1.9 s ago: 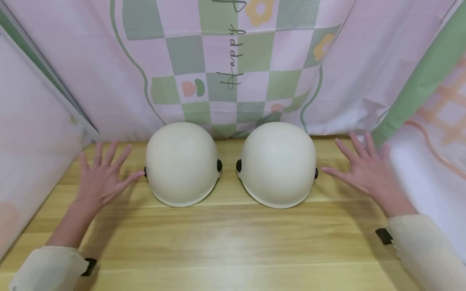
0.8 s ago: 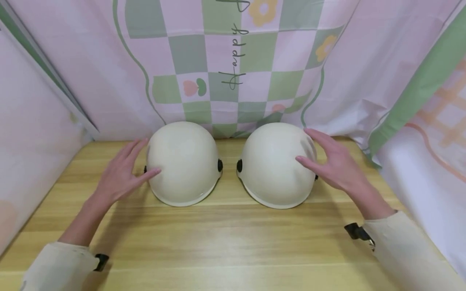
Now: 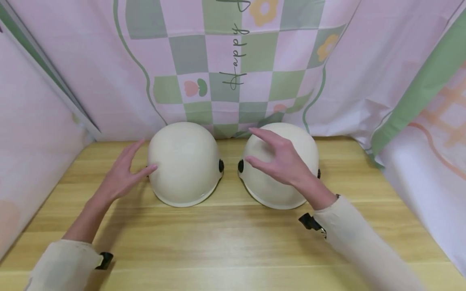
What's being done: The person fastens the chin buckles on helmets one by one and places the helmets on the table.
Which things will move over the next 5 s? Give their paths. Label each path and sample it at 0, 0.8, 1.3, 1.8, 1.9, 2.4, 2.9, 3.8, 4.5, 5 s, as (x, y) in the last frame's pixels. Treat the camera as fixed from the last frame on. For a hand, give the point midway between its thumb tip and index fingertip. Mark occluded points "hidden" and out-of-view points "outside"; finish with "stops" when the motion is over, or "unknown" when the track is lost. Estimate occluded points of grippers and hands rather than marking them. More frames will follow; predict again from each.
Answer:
cream helmet with chin strap: (184, 164) (184, 164) (184, 164) (184, 165) (184, 165) (184, 164) (183, 164) (181, 161) (179, 158) (178, 156)
right hand: (258, 143) (228, 148) (223, 147) (221, 150) (221, 150) (221, 151) (220, 149) (217, 147) (215, 144) (218, 137)

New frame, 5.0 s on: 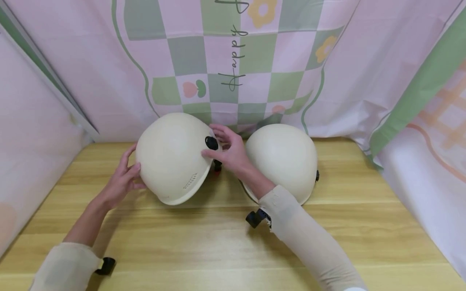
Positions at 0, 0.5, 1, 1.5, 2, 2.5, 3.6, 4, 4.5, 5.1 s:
cream helmet with chin strap: (176, 158) (173, 156) (170, 154) (168, 153) (162, 155) (159, 156) (150, 157) (142, 157) (143, 161) (153, 161)
left hand: (149, 153) (147, 152) (156, 141) (154, 141) (144, 144) (158, 141) (127, 130) (113, 139) (117, 153) (127, 159)
right hand: (216, 138) (215, 133) (213, 134) (212, 134) (205, 133) (200, 140) (215, 153) (218, 157) (218, 165) (221, 171)

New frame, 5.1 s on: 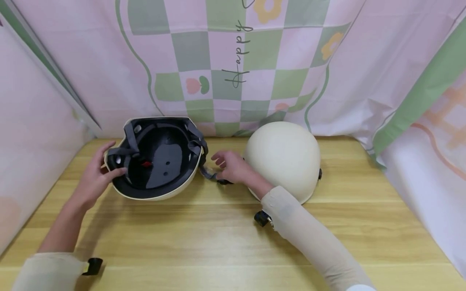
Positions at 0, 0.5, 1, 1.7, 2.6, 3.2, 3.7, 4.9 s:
left hand: (129, 155) (131, 153) (130, 147) (141, 156) (145, 154) (144, 152) (146, 147) (141, 143)
right hand: (224, 169) (224, 173) (226, 167) (224, 159) (225, 159) (224, 151) (214, 148) (187, 145)

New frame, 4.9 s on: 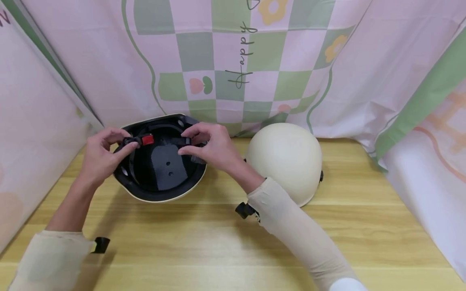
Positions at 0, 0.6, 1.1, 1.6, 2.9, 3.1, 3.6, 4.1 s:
left hand: (144, 142) (149, 150) (152, 148) (152, 151) (155, 155) stops
right hand: (190, 144) (185, 148) (179, 147) (172, 148) (175, 152) stops

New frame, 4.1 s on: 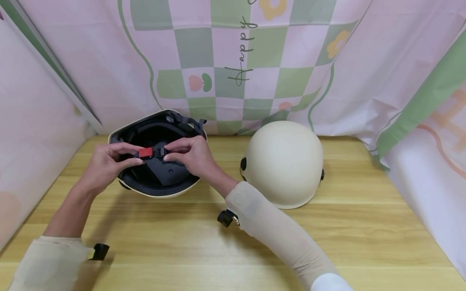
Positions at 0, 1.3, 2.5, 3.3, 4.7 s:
cream helmet with chin strap: (158, 154) (158, 154) (160, 156) (161, 163) (167, 161)
left hand: (154, 156) (152, 156) (127, 144) (132, 143) (132, 147)
right hand: (174, 153) (173, 159) (211, 138) (212, 141) (219, 146)

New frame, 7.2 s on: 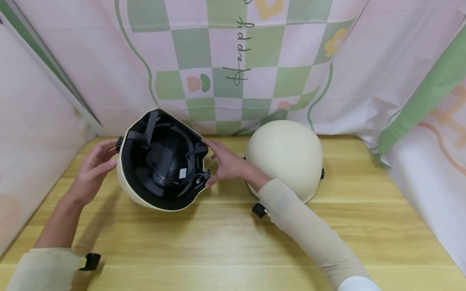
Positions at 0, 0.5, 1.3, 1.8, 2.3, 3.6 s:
cream helmet with chin strap: (161, 161) (163, 160) (165, 160) (166, 161) (170, 161) (172, 157)
left hand: (128, 151) (135, 153) (140, 154) (143, 154) (148, 154) (150, 158)
right hand: (213, 161) (214, 165) (212, 173) (209, 156) (185, 120) (212, 120)

